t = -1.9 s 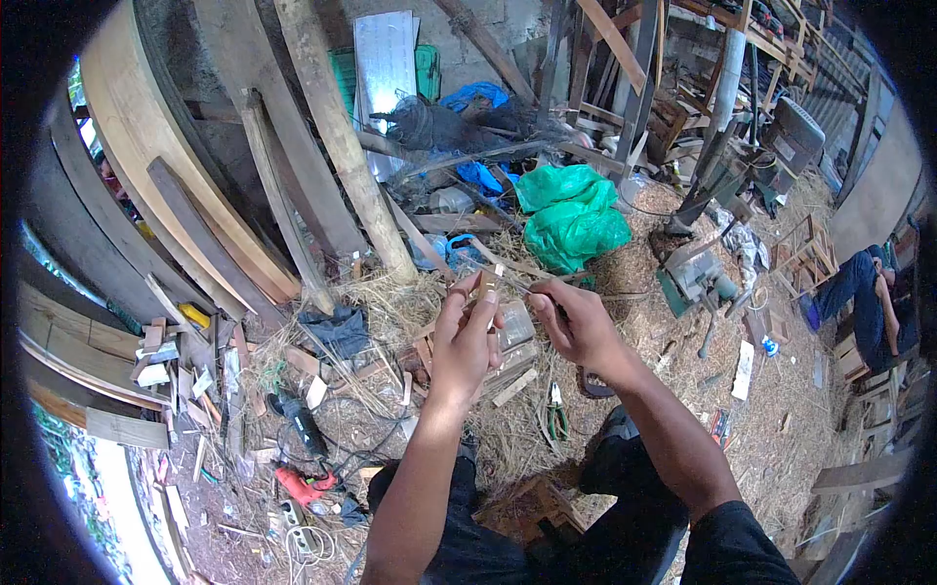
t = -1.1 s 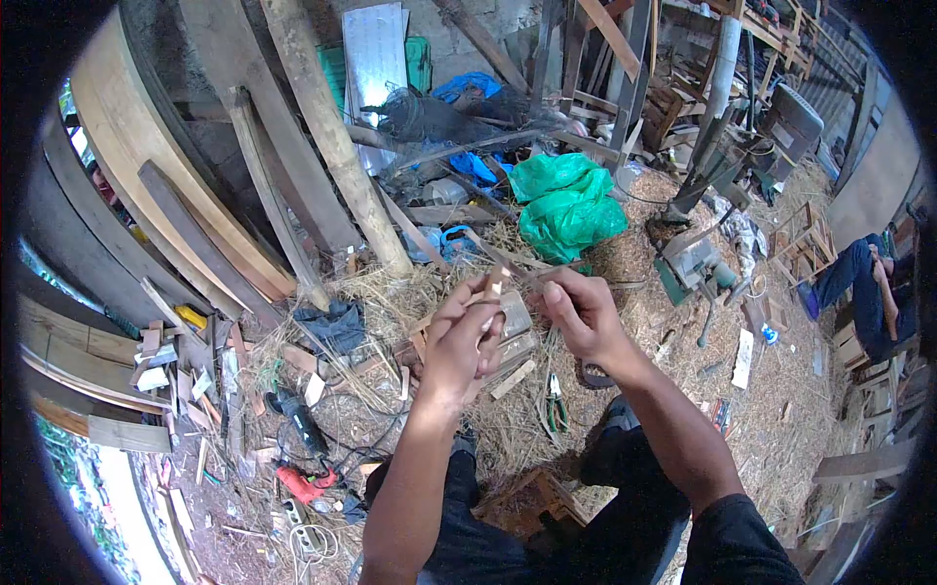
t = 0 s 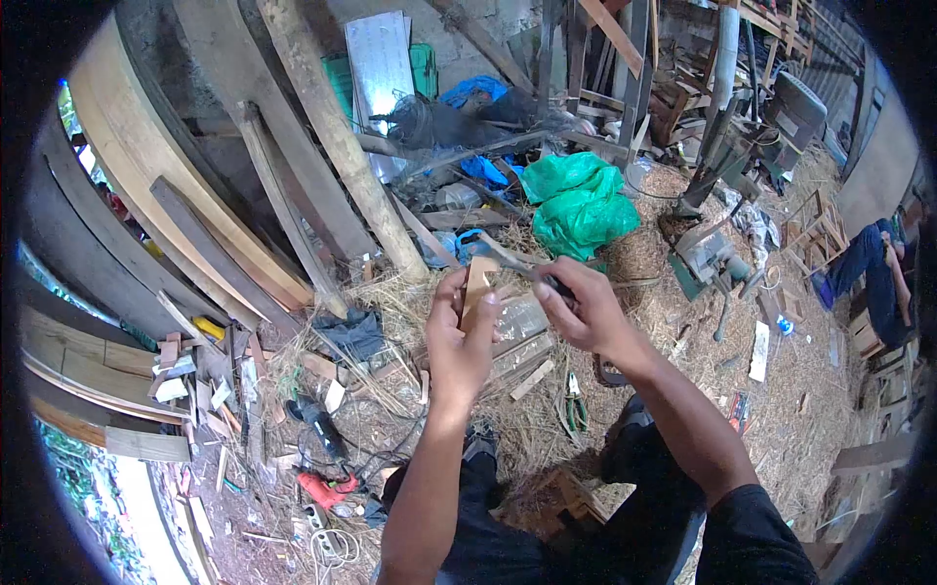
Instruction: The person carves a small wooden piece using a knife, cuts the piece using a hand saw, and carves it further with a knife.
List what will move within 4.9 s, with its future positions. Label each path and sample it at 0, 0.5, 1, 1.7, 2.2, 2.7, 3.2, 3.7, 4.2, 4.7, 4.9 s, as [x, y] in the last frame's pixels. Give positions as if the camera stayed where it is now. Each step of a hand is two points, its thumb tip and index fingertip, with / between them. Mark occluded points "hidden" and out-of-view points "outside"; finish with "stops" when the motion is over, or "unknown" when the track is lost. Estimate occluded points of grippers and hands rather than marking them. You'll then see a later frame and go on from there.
small carved wooden piece: [476, 290] [495, 300] [493, 300] [495, 295] [478, 309] [475, 321] [478, 305] [461, 307] [472, 316] [466, 307] [459, 306]
knife with dark handle: [527, 269] [510, 310] [509, 308] [508, 298] [495, 316] [482, 331] [484, 308] [501, 293] [488, 298] [504, 304] [492, 311]
left hand: [489, 296]/[476, 273] [496, 319]/[490, 298] [498, 312]/[486, 313] [489, 302]/[485, 284] [479, 318]/[476, 291] [485, 334]/[473, 307] [491, 317]/[477, 296] [459, 308]/[466, 292] [480, 320]/[486, 314] [468, 317]/[464, 283] [454, 314]/[467, 286]
right hand: [541, 289]/[539, 277] [531, 320]/[531, 308] [530, 318]/[538, 305] [529, 311]/[537, 317] [515, 327]/[530, 326] [508, 338]/[521, 327] [508, 320]/[517, 311] [524, 306]/[532, 315] [512, 316]/[521, 323] [530, 308]/[527, 310] [519, 324]/[521, 314]

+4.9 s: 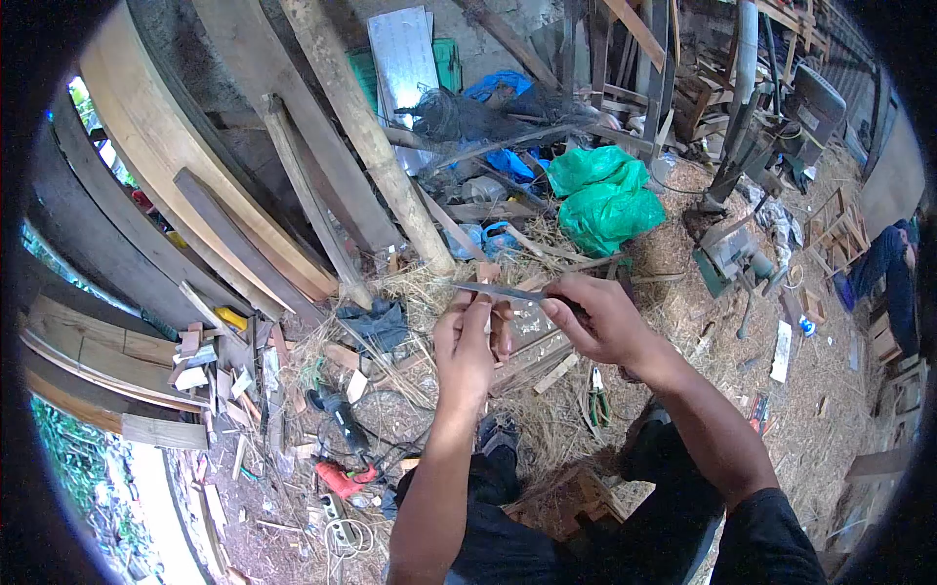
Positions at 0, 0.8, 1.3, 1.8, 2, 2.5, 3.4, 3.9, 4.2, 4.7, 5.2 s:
small carved wooden piece: [488, 290] [503, 292] [507, 287] [520, 295] [518, 291] [523, 285] [494, 296] [474, 290] [475, 291] [464, 298] [479, 289]
knife with dark handle: [521, 295] [519, 304] [524, 298] [528, 308] [523, 308] [536, 295] [505, 300] [537, 234] [530, 277] [527, 273] [549, 257]
left hand: [483, 298]/[495, 271] [510, 308]/[515, 283] [520, 302]/[522, 285] [528, 312]/[532, 306] [527, 308]/[529, 308] [540, 298]/[529, 294] [505, 305]/[495, 288] [476, 293]/[471, 265] [477, 297]/[472, 267] [461, 292]/[473, 273] [462, 282]/[500, 262]
right hand: [548, 308]/[550, 299] [550, 312]/[544, 294] [557, 307]/[552, 289] [562, 315]/[551, 296] [559, 312]/[551, 290] [564, 307]/[554, 292] [536, 311]/[529, 289] [566, 259]/[550, 279] [543, 291]/[544, 297] [546, 287]/[556, 303] [565, 257]/[566, 264]

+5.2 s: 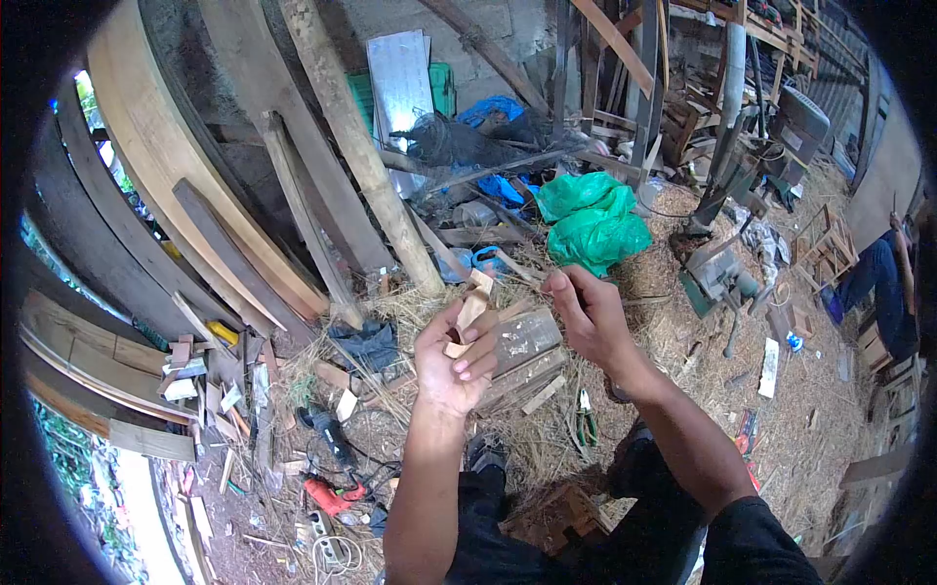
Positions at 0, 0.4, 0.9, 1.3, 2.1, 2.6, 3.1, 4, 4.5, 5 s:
small carved wooden piece: [470, 310] [472, 316] [471, 328] [443, 310] [452, 313] [449, 315] [444, 316] stops
knife with dark handle: [536, 281] [578, 239] [570, 253] [510, 319] [480, 325] [475, 327] stops
left hand: [455, 303]/[490, 285] [448, 306]/[497, 281] [444, 309]/[494, 285] [416, 299]/[440, 262] [430, 297]/[455, 263] [422, 301]/[450, 270] [416, 305]/[445, 273] [419, 305]/[445, 272] [419, 308]/[444, 279] [417, 307]/[445, 283]
right hand: [552, 281]/[552, 288] [572, 271]/[564, 277] [565, 289]/[558, 291] [531, 366]/[522, 302] [508, 371]/[487, 317] [503, 375]/[482, 318] [502, 374]/[477, 323] [501, 378]/[477, 324] stops

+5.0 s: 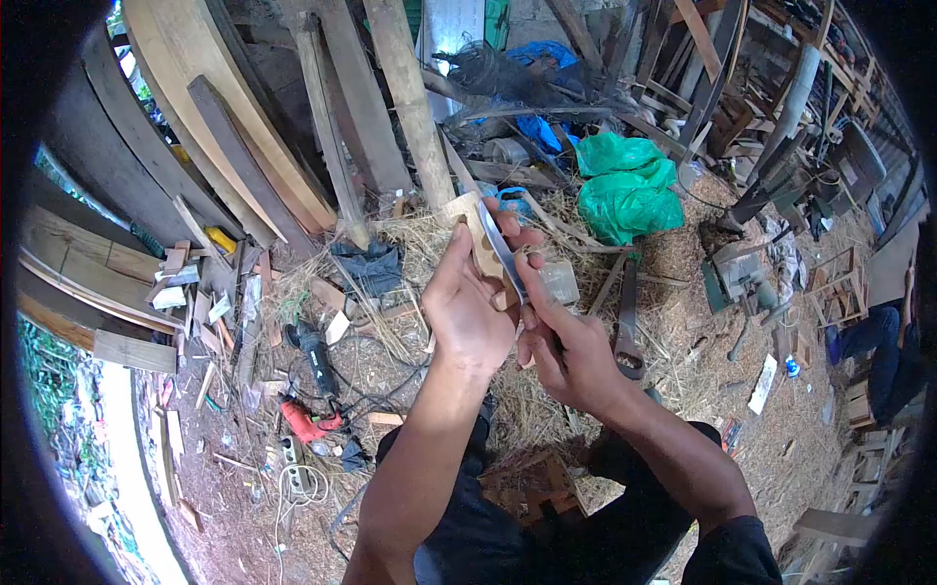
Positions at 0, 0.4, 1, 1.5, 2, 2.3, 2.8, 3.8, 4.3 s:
left hand: [453, 228]/[493, 205] [448, 227]/[487, 202] [448, 227]/[486, 202] [444, 226]/[482, 200] [444, 229]/[481, 202] [443, 233]/[482, 207] [457, 236]/[488, 209] [472, 230]/[510, 217] [477, 230]/[516, 219]

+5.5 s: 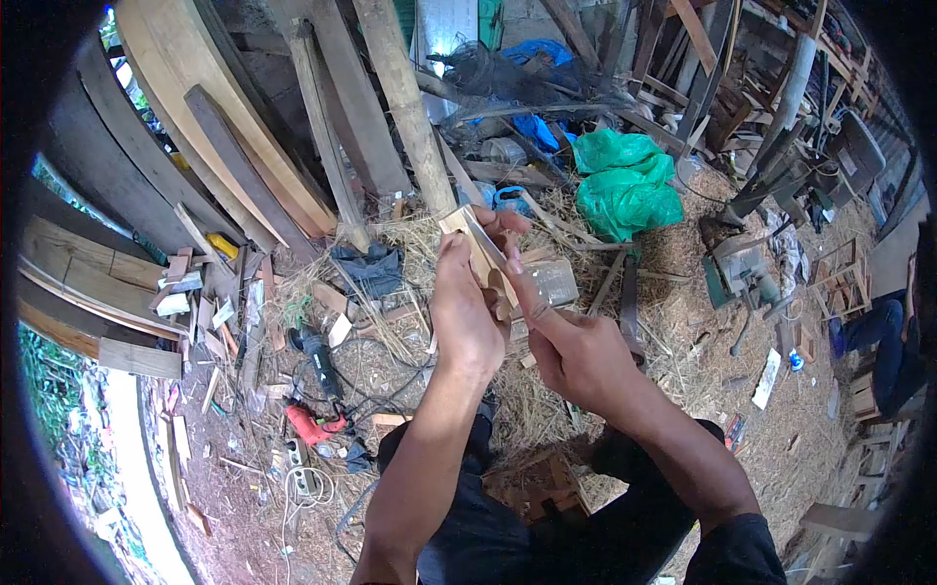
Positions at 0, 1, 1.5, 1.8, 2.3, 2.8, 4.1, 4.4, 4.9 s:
small carved wooden piece: [479, 259] [466, 257] [424, 243] [419, 244] [413, 239] [503, 234] [501, 251] [490, 252] [477, 295]
knife with dark handle: [501, 260] [489, 264] [473, 289] [470, 291] [488, 277] [587, 214] [614, 215] [625, 207] [584, 257]
left hand: [459, 232]/[493, 221] [440, 228]/[476, 217] [397, 221]/[428, 204] [393, 220]/[424, 206] [385, 218]/[413, 199] [467, 229]/[495, 192] [463, 234]/[504, 199] [463, 241]/[509, 217] [460, 289]/[494, 250]
right hand: [541, 345]/[518, 268] [534, 350]/[509, 275] [529, 362]/[497, 300] [523, 362]/[493, 301] [539, 348]/[515, 286] [558, 262]/[576, 220] [595, 260]/[603, 232] [628, 248]/[612, 232] [597, 289]/[587, 272]

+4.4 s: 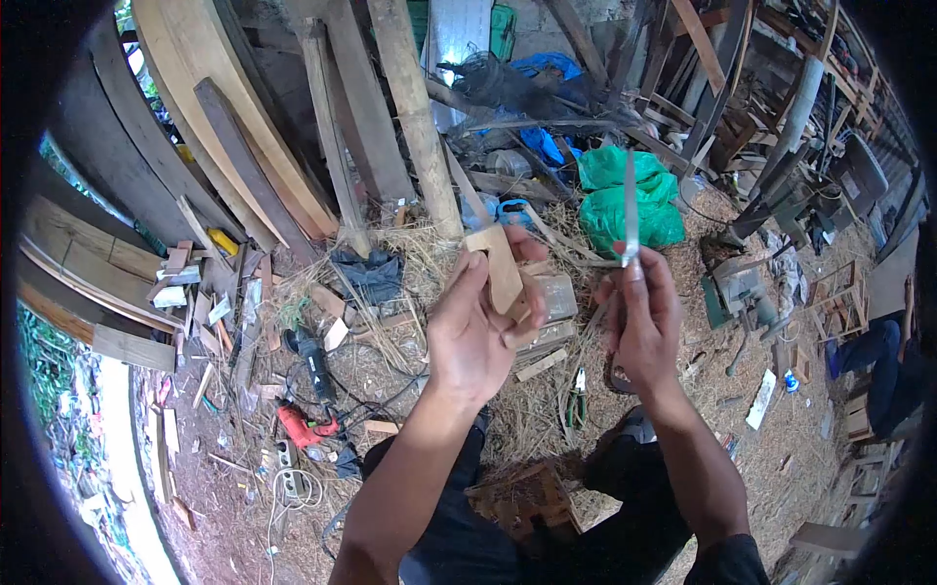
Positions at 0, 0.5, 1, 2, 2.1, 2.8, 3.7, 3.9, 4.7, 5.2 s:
small carved wooden piece: [496, 266] [481, 309] [548, 300] [544, 310] [538, 311] [509, 278] [528, 291] [529, 292] [585, 303] [577, 276]
knife with dark handle: [631, 227] [589, 276] [538, 321] [529, 327] [520, 329] [576, 273] [645, 252] [640, 246] [557, 321] [569, 281]
left hand: [470, 254]/[517, 232] [464, 302]/[500, 265] [542, 325]/[552, 299] [550, 336]/[542, 298] [540, 335]/[534, 298] [501, 273]/[525, 272] [512, 270]/[553, 268] [513, 269]/[559, 272] [576, 322]/[579, 299] [577, 301]/[573, 283]
right hand: [633, 267]/[617, 251] [600, 308]/[591, 291] [570, 343]/[582, 332] [569, 349]/[576, 339] [559, 347]/[571, 339] [591, 276]/[586, 321] [629, 258]/[637, 292] [625, 259]/[632, 295] [571, 323]/[576, 313] [589, 281]/[600, 280]

